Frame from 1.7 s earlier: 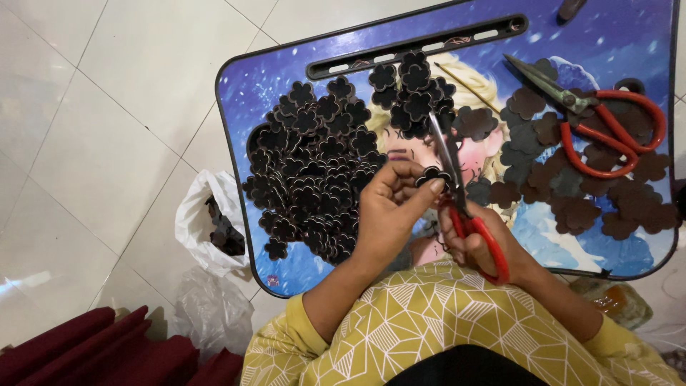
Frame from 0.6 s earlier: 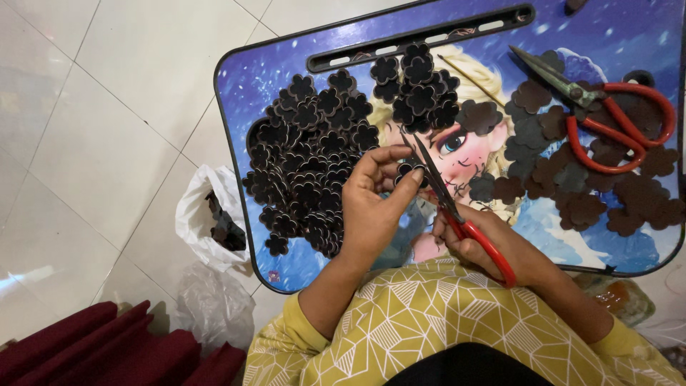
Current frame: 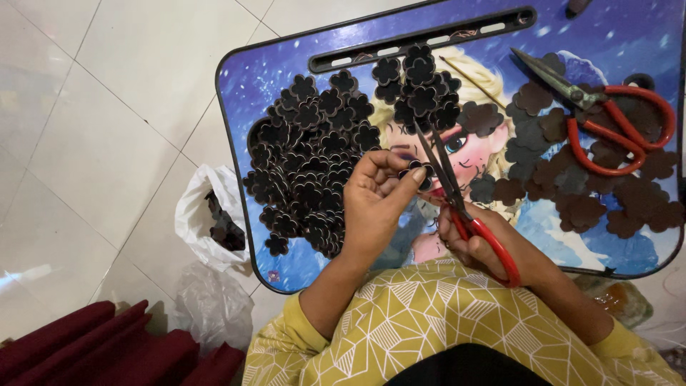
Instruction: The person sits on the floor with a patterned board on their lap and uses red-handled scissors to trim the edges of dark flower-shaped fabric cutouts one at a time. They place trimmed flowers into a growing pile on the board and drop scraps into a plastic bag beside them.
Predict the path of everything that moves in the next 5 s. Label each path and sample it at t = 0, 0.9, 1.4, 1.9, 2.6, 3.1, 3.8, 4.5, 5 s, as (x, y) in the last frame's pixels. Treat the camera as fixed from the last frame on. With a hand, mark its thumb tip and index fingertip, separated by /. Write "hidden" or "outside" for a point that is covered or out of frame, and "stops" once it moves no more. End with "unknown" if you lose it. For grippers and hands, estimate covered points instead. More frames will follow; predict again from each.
black fabric flower cutout: (416, 175) (417, 179) (418, 179) (414, 177) (427, 157) (428, 161) (428, 162) (420, 163) (418, 162)
left hand: (416, 175)/(402, 166) (420, 180)/(406, 164) (423, 180)/(407, 163) (420, 180)/(404, 147) (431, 167)/(424, 145) (433, 169)/(421, 154) (431, 172)/(420, 154) (425, 175)/(416, 155) (422, 171)/(412, 154)
right hand: (474, 241)/(439, 229) (472, 248)/(451, 240) (468, 248)/(458, 241) (475, 247)/(458, 243) (478, 248)/(438, 217) (474, 244)/(439, 222) (477, 242)/(448, 231) (475, 244)/(460, 241) (476, 244)/(460, 241)

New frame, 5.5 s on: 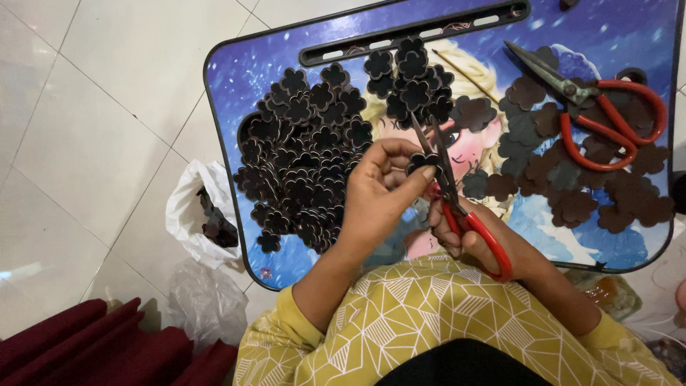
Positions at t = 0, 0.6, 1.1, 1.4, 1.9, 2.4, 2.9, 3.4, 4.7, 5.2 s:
red-handled scissors with dark pivot: (450, 199) (452, 197) (457, 197) (531, 173) (556, 169) (500, 177) (448, 203) (447, 204) (481, 177) (469, 182)
black fabric flower cutout: (423, 165) (433, 172) (417, 164) (428, 186) (431, 189) (415, 172) (417, 171) (420, 174) (403, 143) (407, 150)
left hand: (427, 170)/(417, 150) (437, 180)/(429, 173) (417, 169)/(417, 152) (433, 195)/(440, 179) (437, 198)/(446, 179) (420, 180)/(418, 153) (415, 172)/(407, 157) (420, 175)/(411, 162) (399, 156)/(387, 126) (400, 155)/(402, 135)
right hand: (470, 239)/(433, 226) (473, 234)/(437, 226) (473, 236)/(437, 214) (464, 208)/(469, 180) (476, 197)/(492, 178) (471, 206)/(463, 190) (449, 237)/(427, 214) (456, 241)/(441, 233) (504, 190)/(462, 213) (484, 207)/(455, 220)

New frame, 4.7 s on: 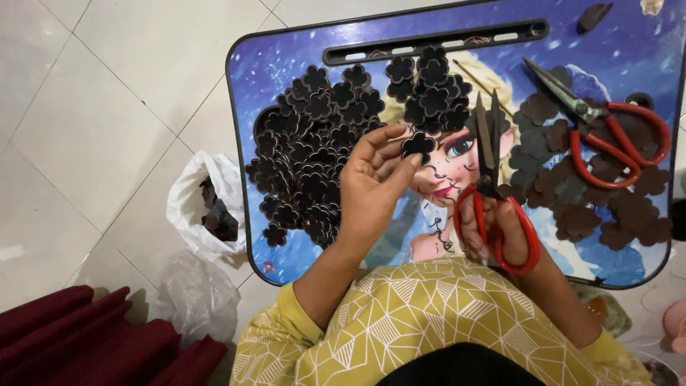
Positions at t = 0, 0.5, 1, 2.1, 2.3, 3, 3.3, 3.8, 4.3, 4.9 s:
red-handled scissors with dark pivot: (489, 187) (478, 191) (498, 197) (508, 188) (537, 182) (573, 199) (524, 197) (500, 187) (492, 188) (466, 197)
black fabric flower cutout: (418, 147) (420, 155) (434, 102) hidden hidden hidden hidden hidden hidden hidden
black fabric flower cutout: hidden hidden hidden (371, 214) (371, 214) (371, 214) (371, 214) (371, 214) (370, 215) (424, 169)
left hand: (413, 159)/(403, 129) (413, 159)/(417, 139) (439, 126)/(415, 76) (342, 202)/(335, 184) (347, 197)/(340, 179) (313, 186)/(300, 170) (312, 192)/(304, 180) (365, 228)/(354, 207) (382, 210)/(374, 200) (419, 171)/(414, 155)
right hand: (511, 201)/(468, 221) (492, 215)/(460, 227) (527, 232)/(468, 226) (509, 218)/(550, 206) (524, 206)/(567, 208) (554, 230)/(571, 217) (525, 229)/(550, 205) (500, 217)/(525, 191) (489, 219)/(516, 194) (471, 235)/(437, 203)

